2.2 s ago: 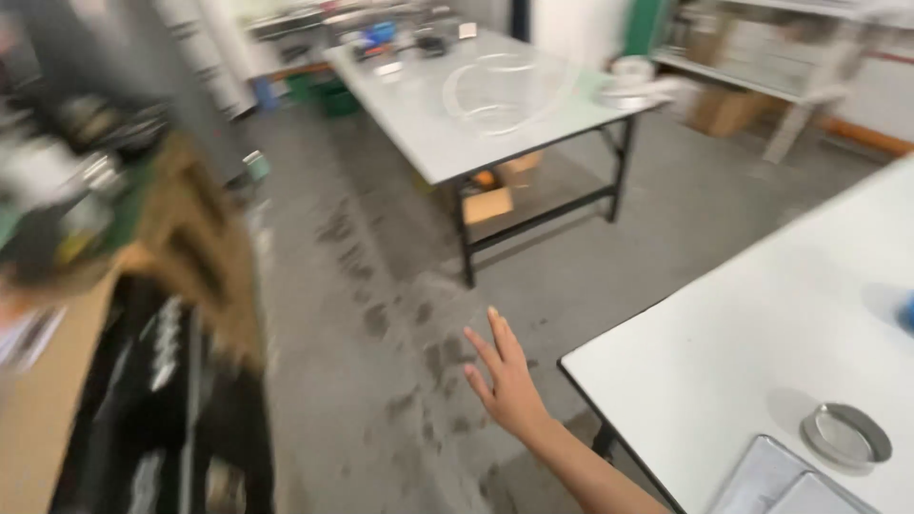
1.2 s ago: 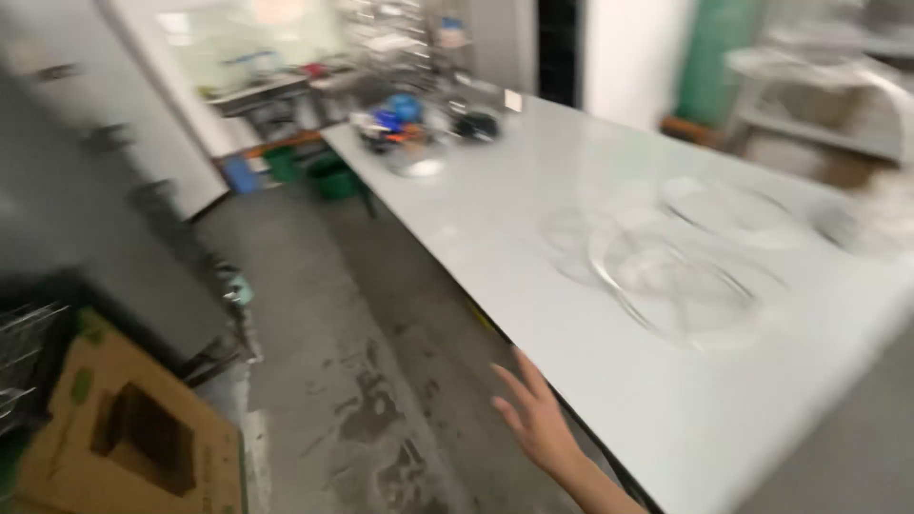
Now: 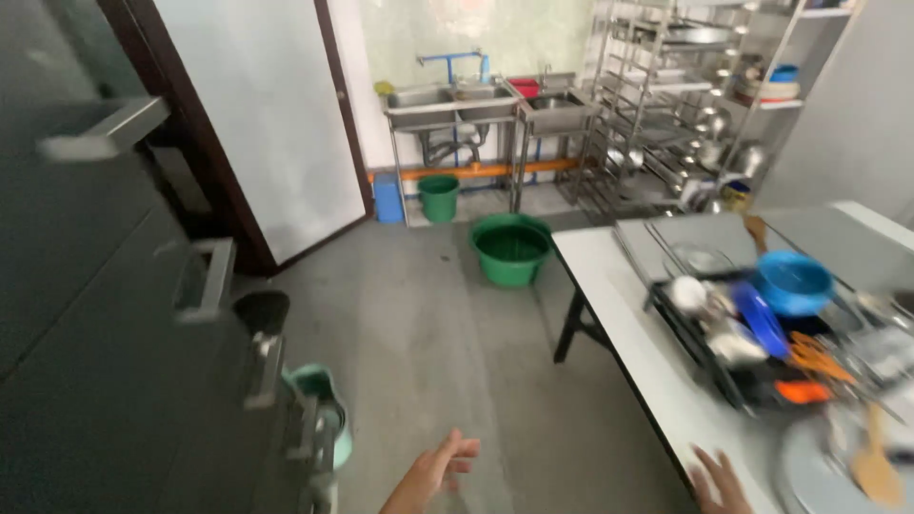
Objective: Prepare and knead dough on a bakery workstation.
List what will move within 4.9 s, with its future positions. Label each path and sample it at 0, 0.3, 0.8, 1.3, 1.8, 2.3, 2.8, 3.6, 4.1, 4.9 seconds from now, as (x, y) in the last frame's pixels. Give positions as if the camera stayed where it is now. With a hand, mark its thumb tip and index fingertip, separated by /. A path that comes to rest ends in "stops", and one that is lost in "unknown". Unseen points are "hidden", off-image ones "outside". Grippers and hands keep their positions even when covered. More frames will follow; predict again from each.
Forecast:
left hand: (444, 426)/(466, 439) (393, 292)/(413, 307) (376, 151)/(387, 166) (431, 82)/(427, 78) (423, 61)/(418, 55) (427, 50)/(425, 51) (423, 47)/(423, 50) (422, 68)/(426, 71) (432, 82)/(436, 89) (424, 73)/(434, 77)
right hand: (695, 458)/(697, 440) (553, 247)/(556, 245) (455, 133)/(460, 119) (452, 83)/(456, 73) (453, 74)/(456, 72) (445, 61)/(445, 62) (433, 65)/(430, 70) (423, 67)/(425, 70) (431, 76)/(433, 84) (425, 73)/(423, 82)

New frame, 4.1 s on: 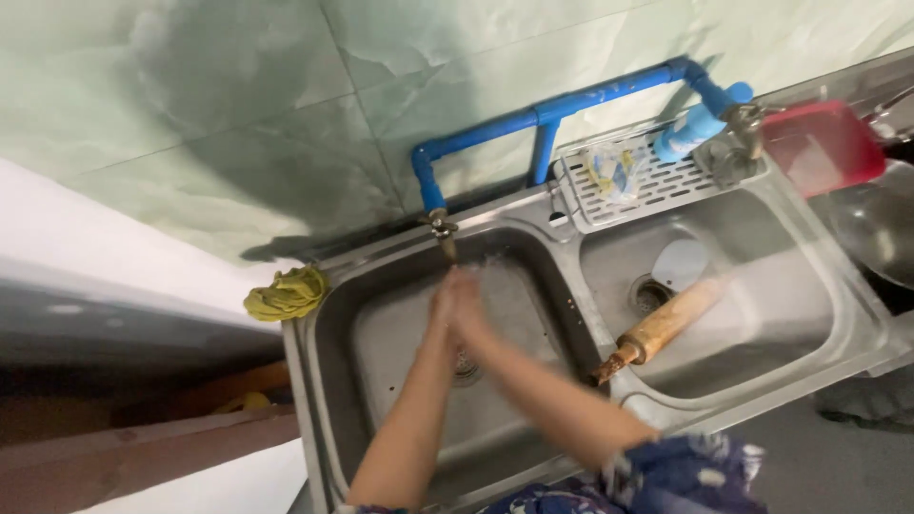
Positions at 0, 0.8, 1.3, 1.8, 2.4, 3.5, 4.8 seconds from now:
left hand: (465, 271)/(476, 272) (433, 269)/(475, 275) (440, 265)/(448, 269) (452, 263)/(456, 268) (450, 261)/(452, 252) (439, 256)/(455, 256) (427, 262)/(468, 266)
right hand: (460, 267)/(461, 259) (436, 267)/(433, 289) (431, 276)/(423, 272) (460, 281)/(450, 273) (445, 249)/(440, 264) (444, 272)/(443, 266) (442, 272)/(436, 265)

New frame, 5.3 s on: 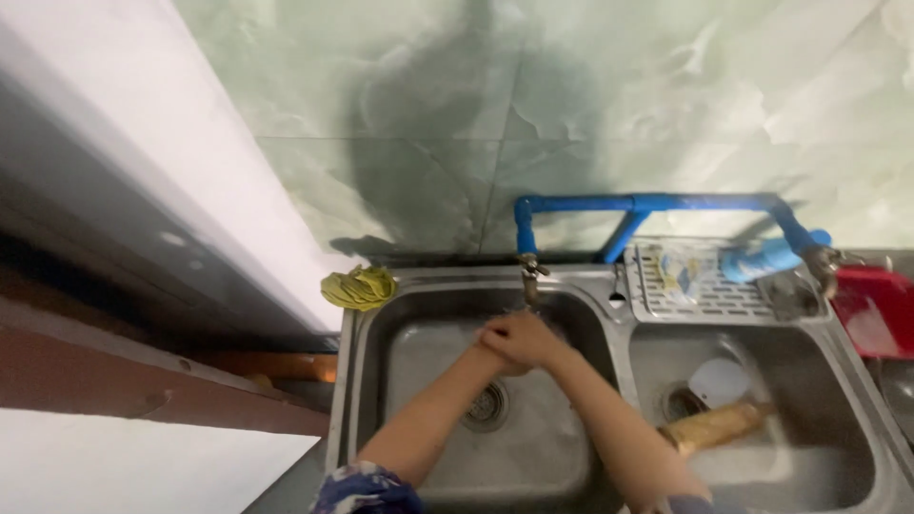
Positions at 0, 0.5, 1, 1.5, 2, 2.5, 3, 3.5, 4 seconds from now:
left hand: (547, 347)/(546, 351) (540, 329)/(534, 331) (531, 312)/(519, 320) (506, 289)/(520, 321) (515, 283)/(524, 330) (521, 290)/(535, 323) (492, 269)/(526, 303) (504, 269)/(542, 309) (508, 265)/(541, 310)
right hand: (481, 338)/(484, 335) (562, 283)/(554, 270) (546, 288)/(525, 253) (519, 326)/(512, 325) (523, 314)/(524, 330) (526, 313)/(524, 322) (520, 336)/(514, 319) (508, 336)/(512, 349) (511, 333)/(500, 326)

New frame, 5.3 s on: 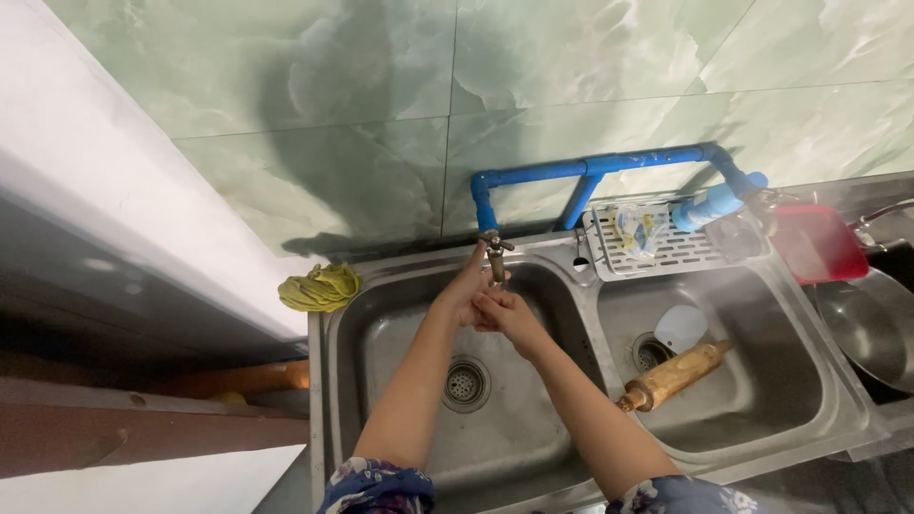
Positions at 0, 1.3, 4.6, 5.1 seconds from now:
left hand: (476, 240)/(513, 276) (479, 279)/(498, 285) unknown
right hand: (479, 295)/(471, 304) (475, 273)/(465, 272) unknown

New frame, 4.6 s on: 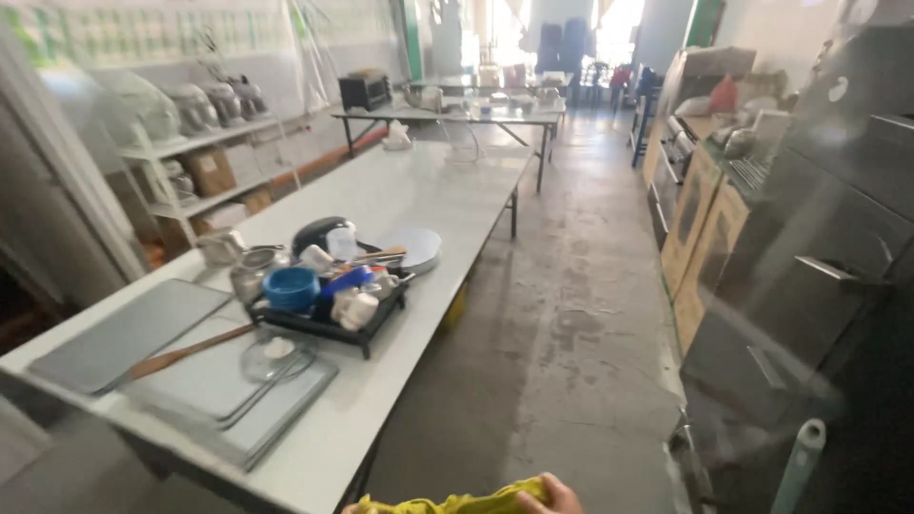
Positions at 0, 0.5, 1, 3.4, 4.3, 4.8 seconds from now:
yellow-green cloth: hidden (578, 322) (580, 219) (623, 108) (598, 74) (573, 75)

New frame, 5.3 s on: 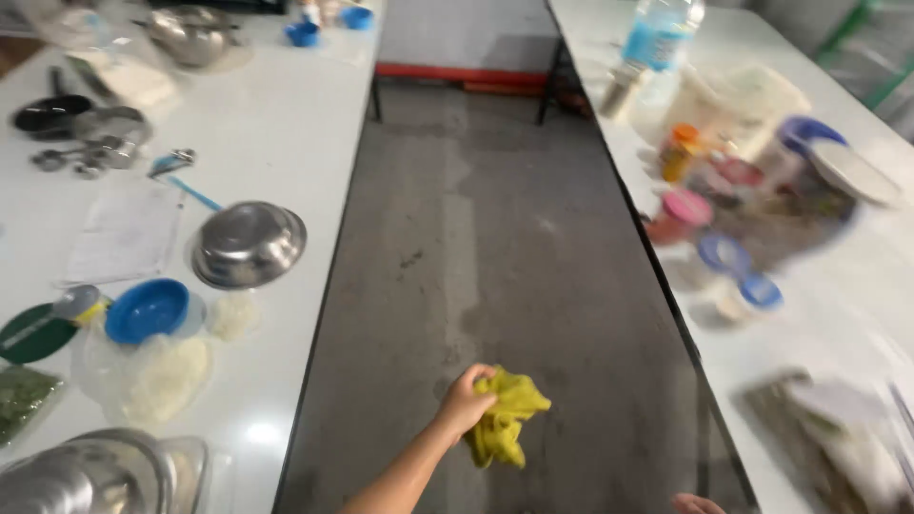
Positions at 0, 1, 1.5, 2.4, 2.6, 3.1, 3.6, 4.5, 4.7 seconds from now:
yellow-green cloth: (504, 414) (382, 75) (299, 149) hidden hidden (280, 66) stops
dark blue plastic bowl: (301, 33) (301, 33) (301, 33) (301, 33) (301, 33) (292, 40) (247, 16) (250, 32) (251, 53)
white plastic dough scraper: hidden (343, 62) (343, 62) (343, 62) (354, 38) (345, 45) (323, 80) (288, 85) (267, 47)
left hand: (488, 407)/(490, 386) (364, 120)/(362, 128) (303, 179)/(291, 181) (310, 55)/(299, 53) (305, 52)/(297, 67) (291, 66)/(282, 70) (254, 50)/(243, 58) (259, 65)/(249, 76) (266, 84)/(258, 97)
right hand: (690, 450)/(666, 452) (502, 131)/(500, 143) (386, 56)/(386, 59) (348, 61)/(347, 59) (357, 41)/(353, 38) (347, 47)/(348, 44) (309, 80)/(306, 80) (290, 81)/(279, 87) (279, 52)/(269, 52)

